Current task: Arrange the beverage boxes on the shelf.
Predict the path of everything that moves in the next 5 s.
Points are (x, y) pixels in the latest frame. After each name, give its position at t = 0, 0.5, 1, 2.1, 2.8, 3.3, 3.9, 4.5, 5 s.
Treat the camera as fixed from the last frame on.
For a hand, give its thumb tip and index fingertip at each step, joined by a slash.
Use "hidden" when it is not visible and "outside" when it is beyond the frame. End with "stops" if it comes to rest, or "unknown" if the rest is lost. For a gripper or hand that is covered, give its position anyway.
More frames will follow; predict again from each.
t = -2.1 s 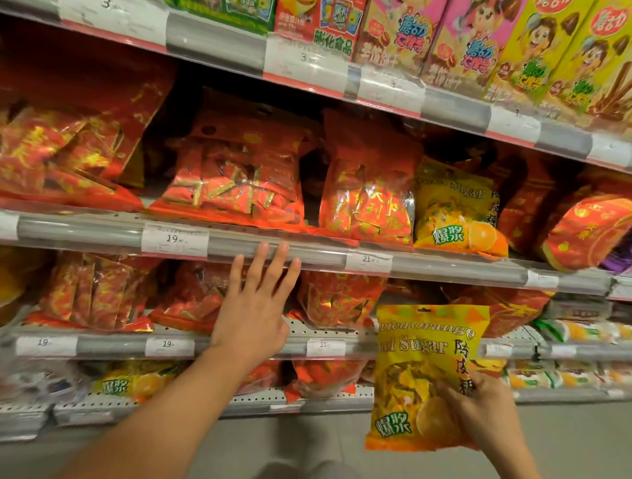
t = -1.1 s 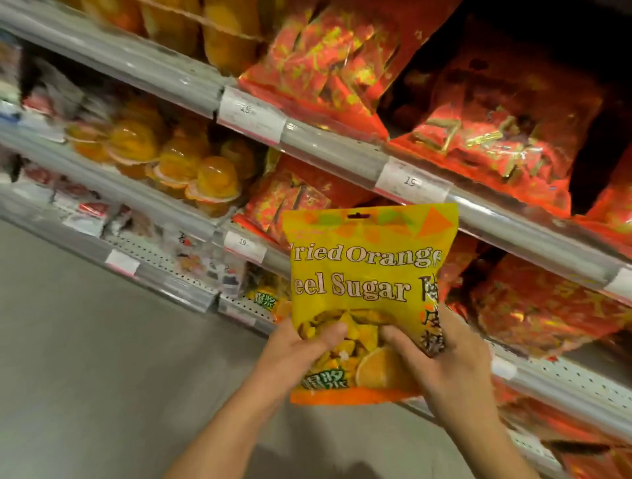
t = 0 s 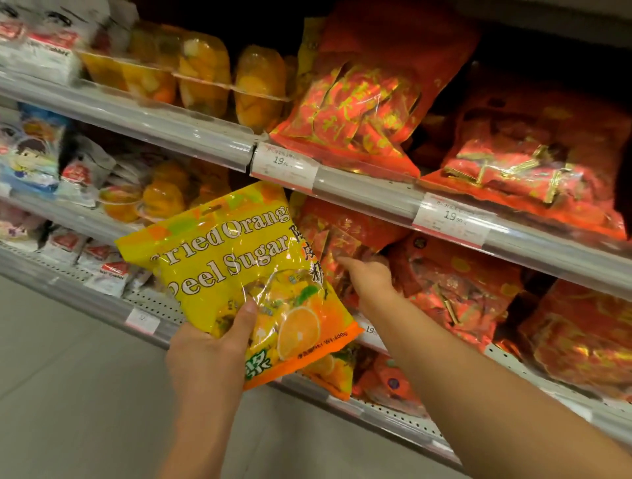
yellow dried orange peel candy bag: (249, 286) (286, 305) (313, 319) (333, 250) (339, 252) (331, 249) (349, 260) stops
red Good Luck candy bag: (341, 242) (390, 271) (460, 355) (514, 396) (516, 401) (513, 400) outside outside outside
left hand: (252, 301)/(239, 313) (278, 296)/(252, 330) (302, 309)/(283, 334) (326, 240)/(298, 251) (365, 283)/(328, 256) (352, 294)/(324, 255) (553, 428)/(576, 391) (552, 445)/(558, 388) (534, 450)/(552, 392)
right hand: (332, 255)/(343, 264) (388, 248)/(394, 266) (470, 377)/(472, 385) (521, 420)/(519, 430) (526, 429)/(514, 416) (537, 434)/(522, 419) outside outside outside

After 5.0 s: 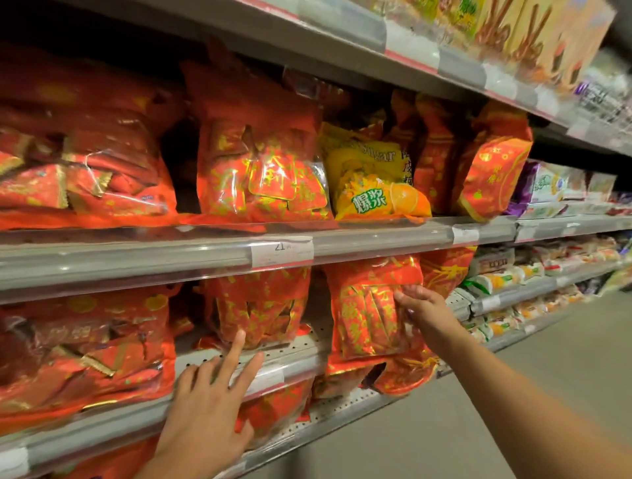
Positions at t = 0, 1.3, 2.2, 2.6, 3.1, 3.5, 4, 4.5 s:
red Good Luck candy bag: (375, 311) (350, 293) (354, 294) (354, 294) (354, 294) (354, 294) hidden hidden
left hand: (240, 441)/(249, 368) (242, 435)/(248, 366) (247, 447)/(248, 377) (123, 377)/(117, 299) (43, 362)/outside (57, 367)/outside (30, 385)/outside unknown
right hand: (394, 298)/(393, 298) (333, 306)/(366, 281) (265, 318)/(249, 258) (267, 318)/(251, 259) (258, 326)/(251, 260) (250, 336)/(252, 268) outside outside

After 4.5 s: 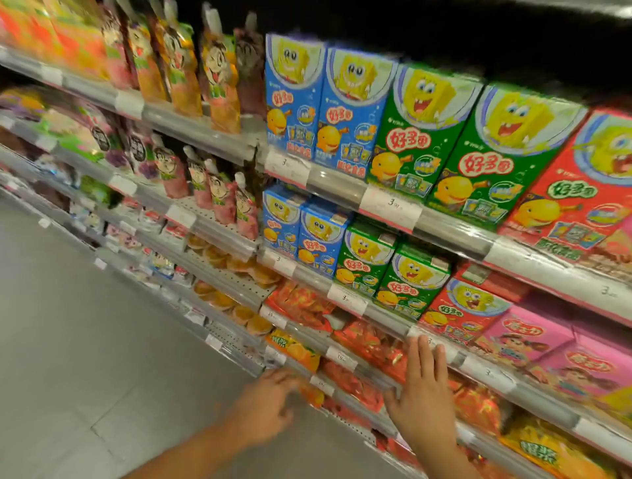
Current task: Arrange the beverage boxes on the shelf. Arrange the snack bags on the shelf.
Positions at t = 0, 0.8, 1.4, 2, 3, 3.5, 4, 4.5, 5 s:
pink peach jelly pouch: (246, 210) (246, 210) (246, 210) (246, 210) (240, 211) (184, 216) (150, 174) (145, 162) (142, 151)
orange jelly pouch: (221, 81) (221, 81) (221, 81) (221, 81) (221, 81) (221, 81) (221, 81) (220, 85) (240, 92)
left hand: (291, 407)/(304, 375) (183, 178)/(186, 139) (200, 185)/(206, 139) (138, 142)/(152, 116) (144, 165)/(159, 123) (137, 153)/(162, 148) (121, 150)/(122, 138) (110, 139)/(108, 120) (102, 125)/(114, 120)
right hand: (384, 385)/(417, 337) (369, 345)/(398, 331) (245, 202)/(259, 175) (232, 203)/(252, 172) (223, 191)/(232, 178) (173, 182)/(170, 158) (120, 111)/(125, 94) (198, 60)/(238, 44) (213, 87)/(228, 86)

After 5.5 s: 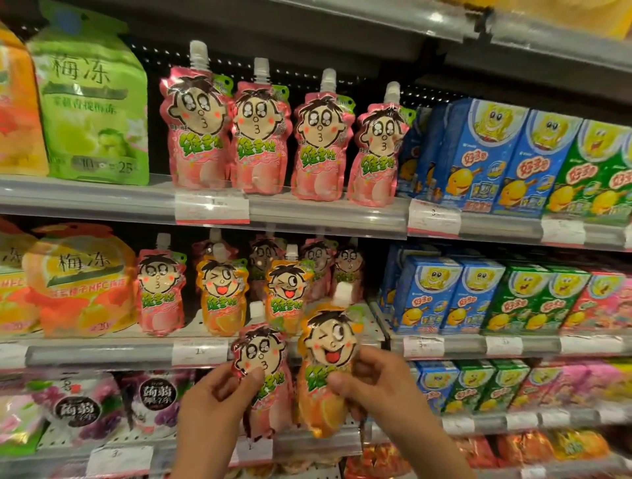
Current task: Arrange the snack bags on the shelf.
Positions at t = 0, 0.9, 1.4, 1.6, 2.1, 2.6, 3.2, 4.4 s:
pink peach jelly pouch: (263, 377) (289, 367) (315, 375) (319, 382) (341, 410) (370, 360) (356, 300) (357, 294)
orange jelly pouch: (327, 368) (300, 396) (290, 407) (288, 411) (301, 429) (295, 389) (281, 384) (291, 407)
left hand: (271, 369)/(258, 361) (287, 361)/(299, 371) (299, 393)/(299, 379) (301, 405)/(298, 383) (314, 423)/(314, 380) (300, 400)/(290, 376) (277, 421)/(275, 389) (296, 414)/(292, 390)
right hand: (326, 380)/(329, 368) (293, 396)/(298, 398) (312, 410)/(317, 403) (331, 397)/(340, 390) (356, 387)/(356, 393) (403, 343)/(397, 347) (378, 282)/(373, 285) (313, 400)/(309, 391)

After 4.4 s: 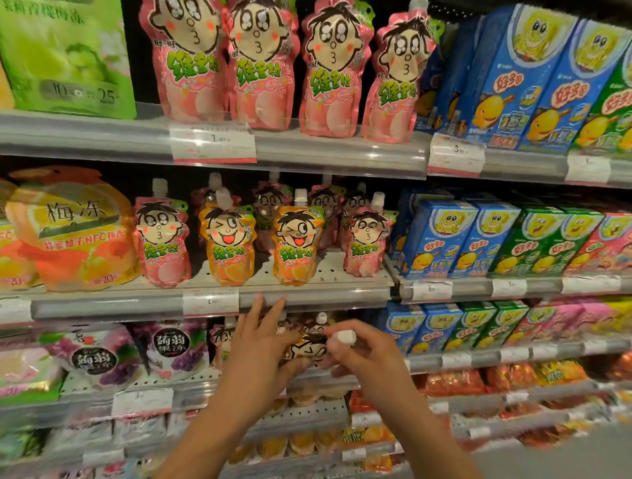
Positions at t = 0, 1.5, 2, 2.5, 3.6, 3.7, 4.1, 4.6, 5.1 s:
orange jelly pouch: (308, 350) (364, 333) (349, 335) (355, 333) (354, 314) stops
pink peach jelly pouch: (319, 328) (341, 328) (328, 328) (326, 333) (310, 344) (312, 341) (331, 324) (353, 305) (354, 276)
orange jelly pouch: (296, 244) (296, 244) (296, 244) (296, 244) (296, 244) (296, 244) (297, 242) (294, 254) (292, 296)
left hand: (312, 356)/(305, 335) (320, 335)/(313, 330) (320, 329)/(316, 321) (320, 329)/(316, 320) (314, 329)/(312, 320) (317, 325)/(316, 315) (304, 254)/(293, 230) (307, 249)/(287, 220) (299, 276)/(294, 271)
right hand: (330, 342)/(326, 335) (364, 337)/(364, 330) (355, 333)/(358, 323) (361, 349)/(364, 316) (316, 343)/(311, 330) (317, 340)/(314, 321) (345, 317)/(346, 310) (372, 294)/(369, 284) (373, 256)/(379, 264)

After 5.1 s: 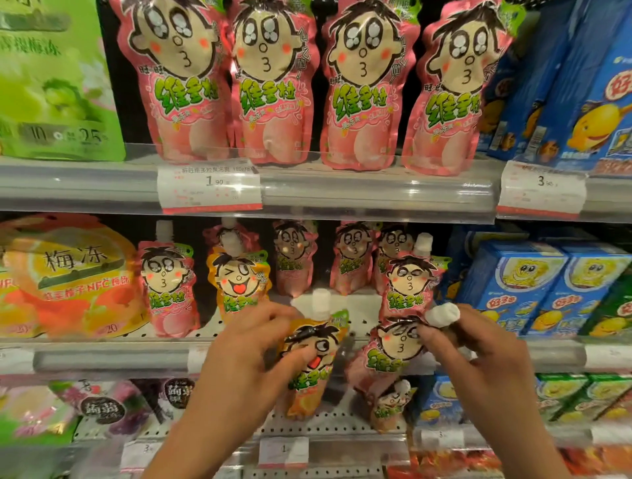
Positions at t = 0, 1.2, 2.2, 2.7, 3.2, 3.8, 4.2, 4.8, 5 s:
pink peach jelly pouch: (390, 353) (346, 293) stops
orange jelly pouch: (311, 363) (318, 389) (344, 410) (342, 408) (343, 408) (344, 400) (343, 401) (353, 389) (353, 389)
pink peach jelly pouch: (300, 392) (300, 392) (300, 392) (300, 392) (300, 392) (300, 392) (300, 392) (300, 392) (285, 406)
left hand: (316, 350)/(311, 339) (316, 401)/(306, 393) (331, 411)/(333, 390) (309, 427)/(320, 375) (315, 417)/(315, 366) (316, 425)/(312, 364) (315, 422)/(313, 365) (238, 424)/(232, 367) (235, 424)/(232, 367)
right hand: (418, 326)/(426, 335) (364, 266)/(369, 242) (352, 404)/(355, 393) (354, 399)/(360, 393) (352, 391)/(357, 387) (350, 390)/(360, 377) (353, 405)/(356, 382) (296, 413)/(307, 377) (295, 409)/(298, 388)

